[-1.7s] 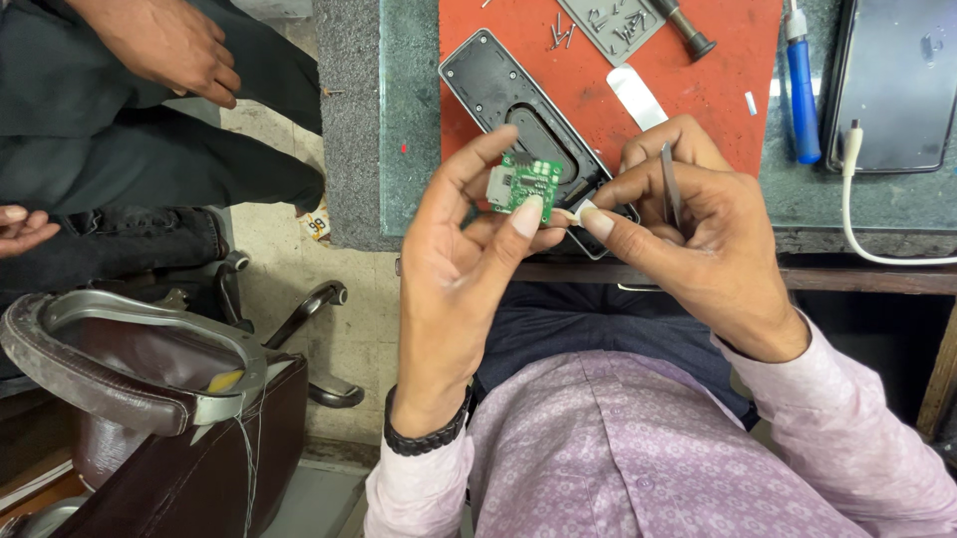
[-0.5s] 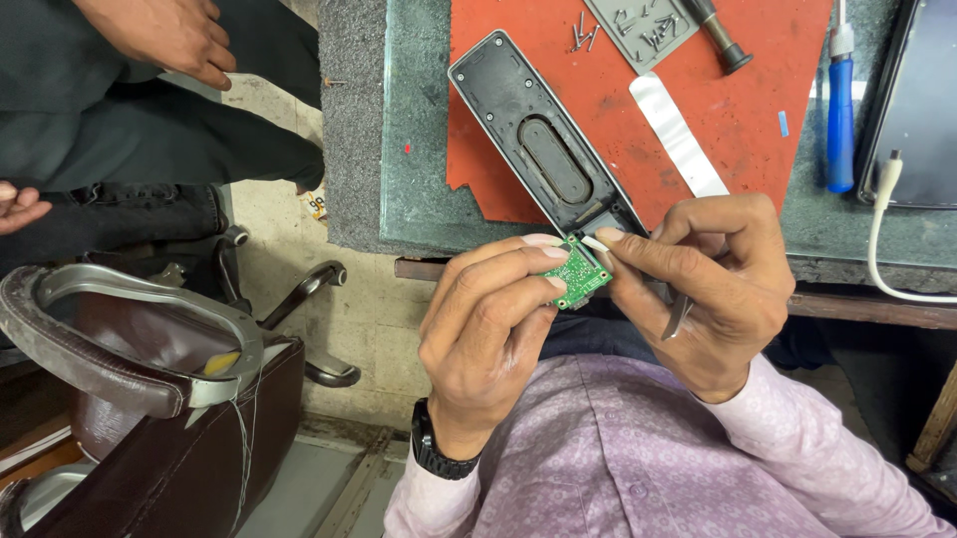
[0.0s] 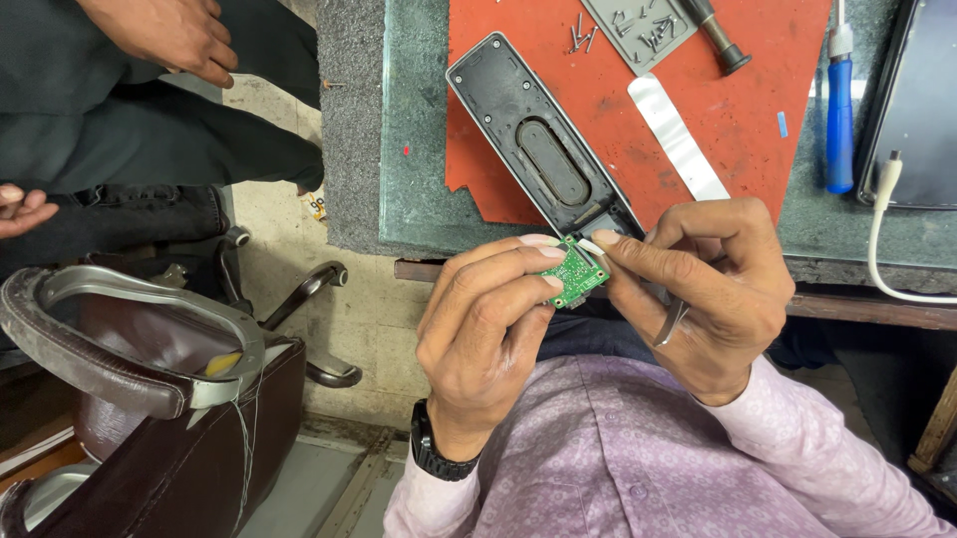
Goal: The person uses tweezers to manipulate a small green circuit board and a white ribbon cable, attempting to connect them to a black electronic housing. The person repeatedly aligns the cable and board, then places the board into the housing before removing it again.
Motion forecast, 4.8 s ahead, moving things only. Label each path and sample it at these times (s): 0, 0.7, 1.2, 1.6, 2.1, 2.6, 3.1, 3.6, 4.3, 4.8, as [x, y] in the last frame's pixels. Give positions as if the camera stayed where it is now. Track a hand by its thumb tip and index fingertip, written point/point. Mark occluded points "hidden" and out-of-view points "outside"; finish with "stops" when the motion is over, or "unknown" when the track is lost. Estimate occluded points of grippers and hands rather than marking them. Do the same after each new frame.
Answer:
metal tweezers: [676, 314] [673, 316] [670, 318] [670, 319] [669, 322] [665, 323] [663, 322] [661, 323] [655, 327] [651, 329]
left hand: [559, 286]/[548, 278] [557, 286]/[548, 277] [555, 283]/[548, 274] [555, 280]/[545, 272] [556, 279]/[545, 272] [550, 278]/[550, 268] [557, 283]/[562, 266] [565, 290]/[567, 268] stops

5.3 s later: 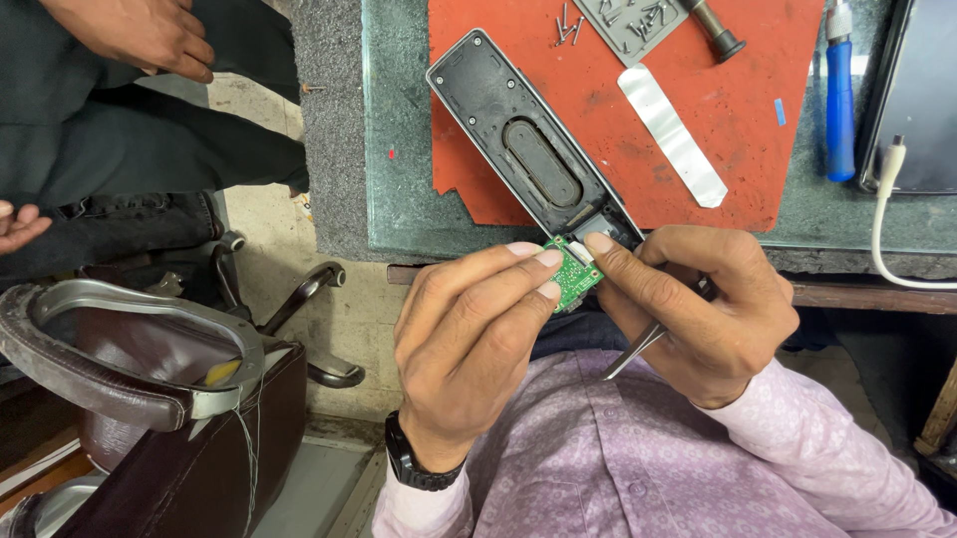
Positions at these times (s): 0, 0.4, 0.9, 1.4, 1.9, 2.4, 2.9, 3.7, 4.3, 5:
small green circuit board: [573, 275] [570, 275] [568, 281] [520, 209] [518, 168] [673, 264] [709, 268] [803, 133] [876, 30] [876, 30]
metal tweezers: [648, 338] [642, 339] [650, 330] [694, 259] [743, 180] [897, 166] outside outside outside [955, 217]
black electronic housing: [532, 146] [532, 146] [532, 146] [532, 146] [563, 141] stops
white ribbon cable: [582, 251] [579, 252] [585, 251] [637, 121] stops
left hand: [555, 288]/[552, 287] [553, 288]/[550, 287] [550, 289]/[544, 288] [527, 206]/[501, 181] [520, 174]/[495, 140] [662, 283]/[664, 215] [680, 284]/[714, 253] [808, 16]/[819, 6] [618, 127]/[623, 77] [667, 266]/[685, 234]
right hand: [592, 265]/[601, 244] [593, 265]/[596, 244] [594, 256]/[607, 235] [585, 287]/[685, 184] [676, 190]/[672, 92] [674, 276]/[688, 222] outside/[951, 168] outside outside [888, 250]/[848, 263]

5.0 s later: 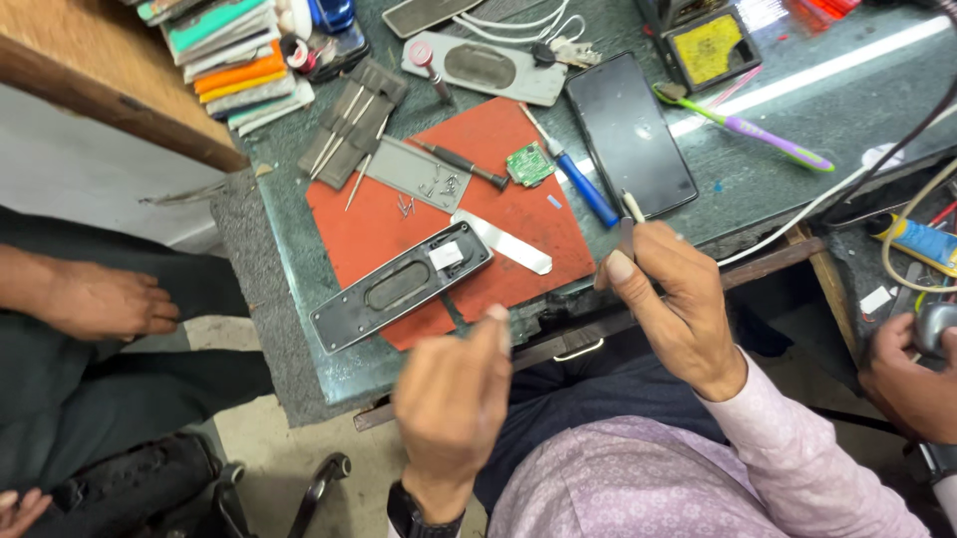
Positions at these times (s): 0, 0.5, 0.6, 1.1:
metal tweezers: [627, 239] [629, 311] [635, 298] [634, 386]
wooden drawer with metal handle: [576, 336] [584, 321] [588, 308] [600, 396]
left hand: [499, 330]/[492, 306] [536, 372]/[507, 336] [538, 367]/[513, 339] [537, 468]/[512, 448]
right hand: [603, 270]/[602, 285] [638, 333]/[653, 323] [646, 324]/[663, 315] [645, 404]/[658, 392]

